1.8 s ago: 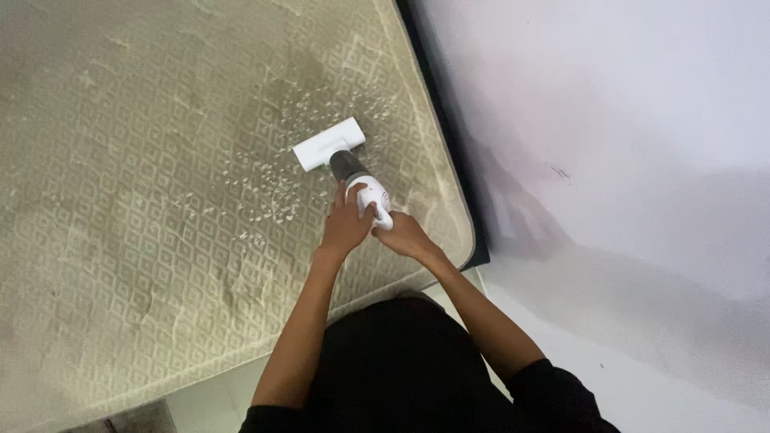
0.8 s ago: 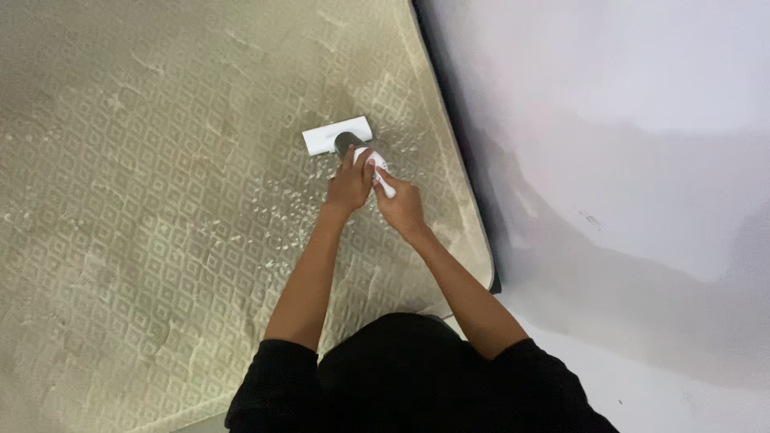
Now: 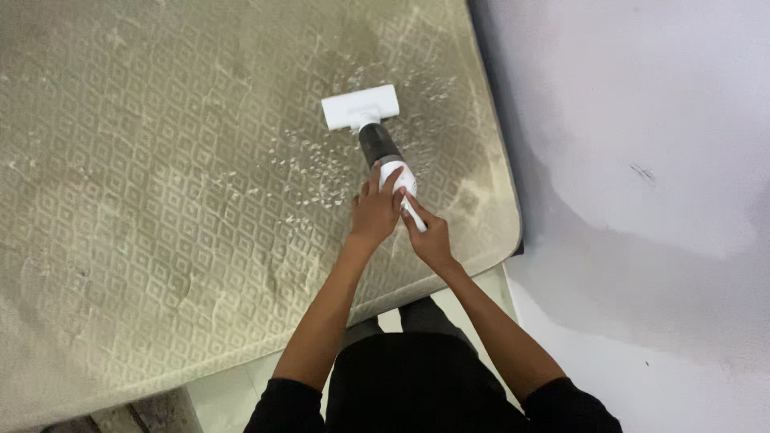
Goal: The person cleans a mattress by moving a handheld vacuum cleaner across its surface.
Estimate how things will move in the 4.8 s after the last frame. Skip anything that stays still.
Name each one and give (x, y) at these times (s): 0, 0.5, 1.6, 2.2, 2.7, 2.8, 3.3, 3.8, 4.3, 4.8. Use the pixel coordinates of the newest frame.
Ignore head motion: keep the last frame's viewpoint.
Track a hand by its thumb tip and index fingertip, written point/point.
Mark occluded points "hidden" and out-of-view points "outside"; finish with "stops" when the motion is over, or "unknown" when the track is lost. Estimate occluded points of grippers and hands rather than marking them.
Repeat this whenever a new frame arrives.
white handheld vacuum cleaner: (381, 152) (368, 82) (390, 105) (407, 154) (393, 144) (388, 125) (401, 148) (412, 212) (397, 173) (407, 240)
left hand: (403, 192)/(400, 169) (387, 121)/(381, 98) (405, 143)/(403, 120) (422, 195)/(421, 171) (410, 186)/(409, 164) (405, 165)/(402, 142) (417, 181)/(414, 159) (428, 254)/(426, 230) (413, 207)/(412, 184) (424, 290)/(425, 262)
right hand: (404, 211)/(407, 190) (391, 140)/(391, 117) (409, 161)/(411, 143) (422, 214)/(425, 194) (414, 200)/(417, 184) (406, 181)/(409, 164) (420, 202)/(423, 183) (427, 272)/(432, 252) (412, 232)/(417, 211) (421, 306)/(428, 286)

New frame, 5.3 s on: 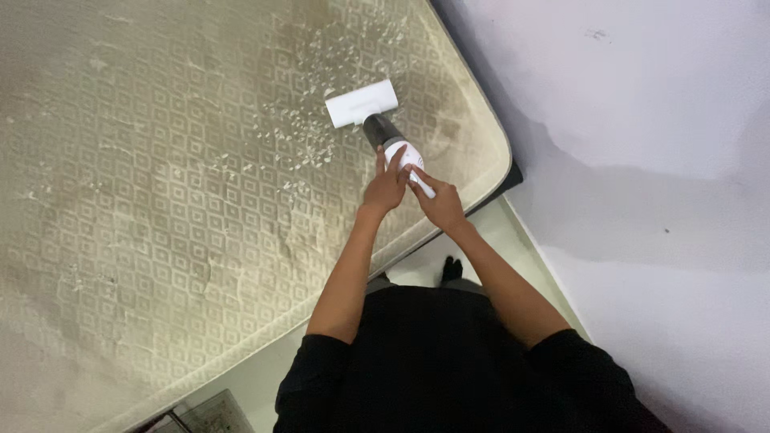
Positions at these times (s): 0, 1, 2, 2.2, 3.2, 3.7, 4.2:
white handheld vacuum cleaner: (385, 135) (466, 221) (384, 126) (397, 144) (367, 101) (392, 144) (448, 206)
left hand: (408, 167)/(402, 146) (491, 246)/(476, 224) (410, 145)/(396, 127) (425, 172)/(411, 153) (395, 136)/(386, 116) (413, 175)/(405, 155) (473, 236)/(460, 214)
right hand: (412, 185)/(413, 168) (504, 264)/(495, 246) (422, 158)/(418, 142) (434, 185)/(431, 169) (396, 153)/(398, 132) (421, 195)/(421, 173) (482, 251)/(477, 228)

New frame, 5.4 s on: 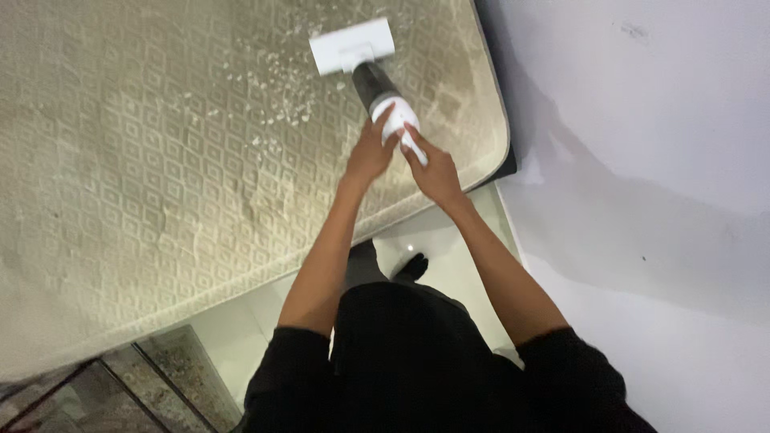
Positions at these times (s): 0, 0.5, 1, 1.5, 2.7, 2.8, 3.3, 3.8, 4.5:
white handheld vacuum cleaner: (378, 90) (371, 77) outside (350, 32) (400, 161) (395, 148) (359, 61) (351, 71) (331, 9)
left hand: (399, 130)/(391, 101) (393, 128)/(386, 100) (366, 34)/(355, 3) (373, 82)/(363, 51) (422, 199)/(412, 172) (417, 189)/(408, 163) (387, 101)/(379, 74) (372, 116)/(368, 92) (357, 52)/(351, 23)
right hand: (403, 146)/(405, 122) (395, 141)/(399, 117) (364, 44)/(368, 20) (371, 97)/(377, 72) (420, 220)/(425, 196) (418, 208)/(421, 185) (385, 117)/(393, 96) (373, 137)/(382, 114) (355, 63)/(365, 37)

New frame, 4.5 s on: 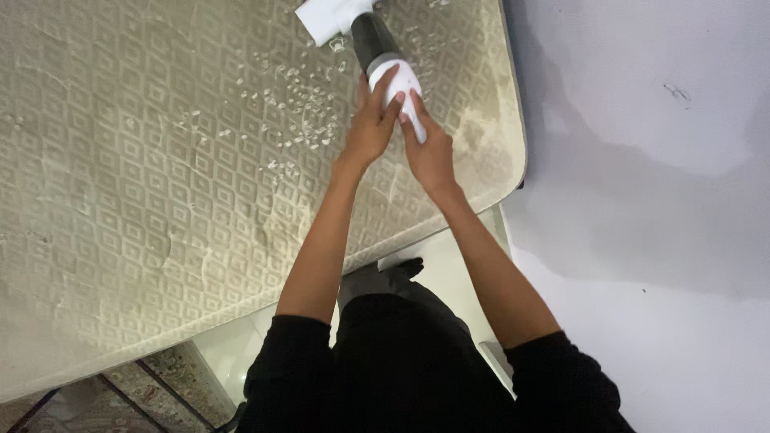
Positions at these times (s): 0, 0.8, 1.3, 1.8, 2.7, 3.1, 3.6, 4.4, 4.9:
white handheld vacuum cleaner: (378, 51) (363, 28) (394, 86) (376, 23) (399, 49) (392, 38) (373, 41) (355, 33) (344, 5)
left hand: (400, 96)/(394, 64) (377, 83)/(367, 51) (415, 139)/(410, 106) (393, 70)/(381, 37) (438, 140)/(429, 139) (441, 115)/(444, 118) (432, 121)/(385, 109) (400, 116)/(379, 107) (391, 88)/(367, 80)
right hand: (402, 113)/(413, 85) (383, 99)/(387, 70) (416, 155)/(428, 130) (400, 89)/(407, 60) (439, 111)/(426, 78) (432, 103)/(427, 88) (366, 103)/(354, 61) (347, 72)/(338, 33) (336, 46)/(330, 11)

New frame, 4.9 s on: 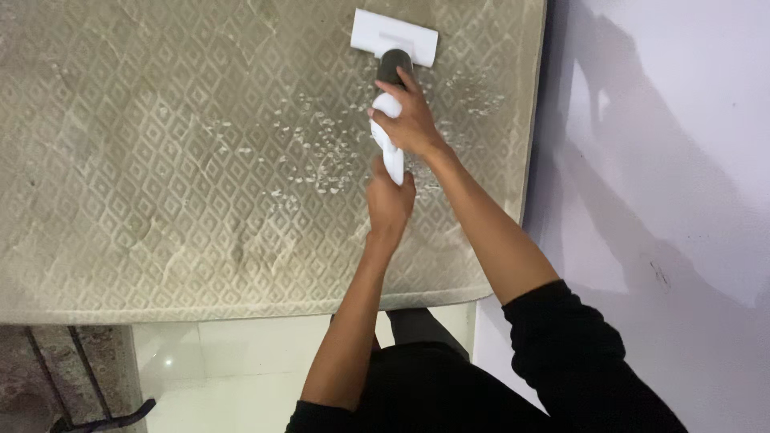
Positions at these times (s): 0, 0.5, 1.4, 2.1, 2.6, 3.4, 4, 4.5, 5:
white handheld vacuum cleaner: (391, 87) (387, 81) (398, 132) (391, 218) (403, 173) (408, 275) (407, 215) (402, 267) (410, 265)
left hand: (405, 170)/(388, 155) (390, 167)/(371, 143) (388, 216)/(378, 201) (375, 308)/(367, 284) (384, 257)/(376, 239) (400, 355)/(390, 339) (409, 295)/(400, 279) (399, 344)/(391, 331) (413, 339)/(404, 325)
right hand: (371, 115)/(378, 84) (363, 106)/(372, 74) (376, 149)/(387, 125) (374, 236)/(386, 210) (384, 189)/(396, 165) (389, 294)/(398, 267) (393, 232)/(398, 207) (379, 286)/(388, 257) (389, 284)/(394, 259)

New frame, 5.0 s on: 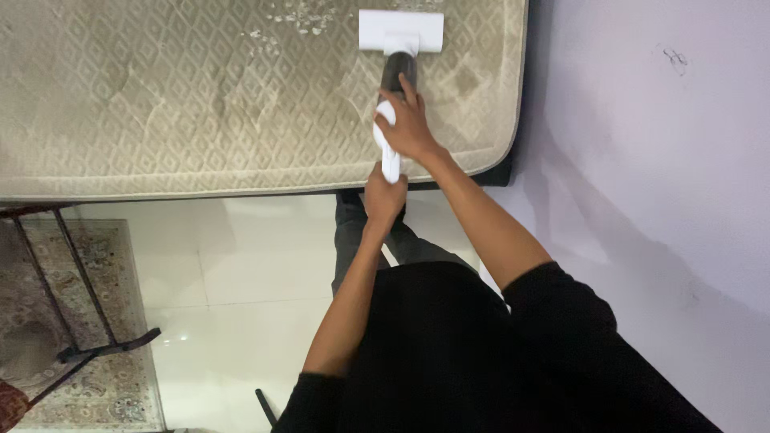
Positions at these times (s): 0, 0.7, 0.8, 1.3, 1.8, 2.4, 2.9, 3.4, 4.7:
white handheld vacuum cleaner: (396, 89) (399, 152) (400, 153) (408, 135) (411, 151) (406, 149) (403, 158) (404, 197) (414, 190)
left hand: (402, 176)/(393, 167) (409, 236)/(398, 224) (411, 236)/(398, 223) (421, 205)/(418, 206) (397, 207)/(420, 205) (392, 205)/(393, 213) (423, 180)/(421, 153) (423, 229)/(424, 206) (425, 239)/(426, 205)
right hand: (375, 117)/(379, 91) (374, 178)/(381, 152) (376, 177)/(381, 152) (398, 151)/(413, 124) (406, 223)/(426, 206) (419, 225)/(415, 204) (392, 227)/(416, 213) (401, 271)/(417, 256) (416, 258)/(424, 245)

